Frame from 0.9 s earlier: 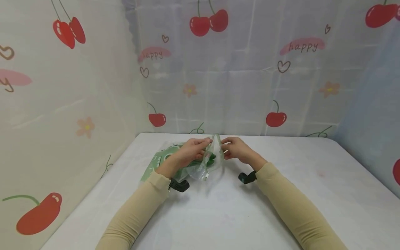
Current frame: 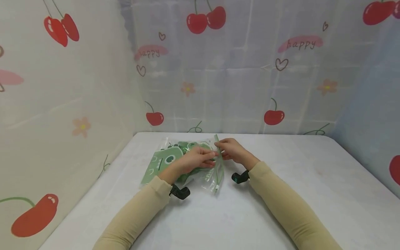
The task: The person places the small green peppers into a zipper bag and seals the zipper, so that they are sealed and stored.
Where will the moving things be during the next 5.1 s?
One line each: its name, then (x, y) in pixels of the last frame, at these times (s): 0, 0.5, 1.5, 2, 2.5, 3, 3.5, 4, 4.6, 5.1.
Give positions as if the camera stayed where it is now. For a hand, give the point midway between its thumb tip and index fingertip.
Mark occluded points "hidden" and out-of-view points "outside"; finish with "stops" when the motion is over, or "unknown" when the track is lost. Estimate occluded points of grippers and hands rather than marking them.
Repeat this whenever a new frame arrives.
left hand: (219, 155) (217, 161) (219, 164) (225, 175) (233, 197) (236, 188) (234, 183) (234, 186) stops
right hand: (218, 144) (219, 146) (225, 163) (227, 168) (227, 164) (226, 161) (225, 165) (227, 177) stops

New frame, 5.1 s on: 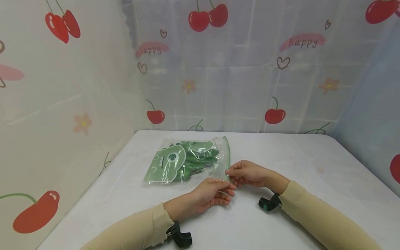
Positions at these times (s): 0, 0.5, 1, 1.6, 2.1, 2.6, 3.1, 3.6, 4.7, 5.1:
right hand: (230, 177) (230, 173) (230, 170) (230, 165) (230, 162) (231, 160) (231, 158) (231, 155) (230, 149) (229, 147)

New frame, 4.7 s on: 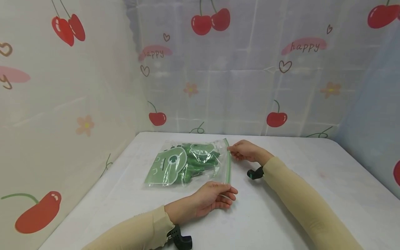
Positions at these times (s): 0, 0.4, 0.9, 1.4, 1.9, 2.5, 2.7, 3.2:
right hand: (231, 152) (230, 149) (229, 148) (229, 146) (229, 144) (230, 141) stops

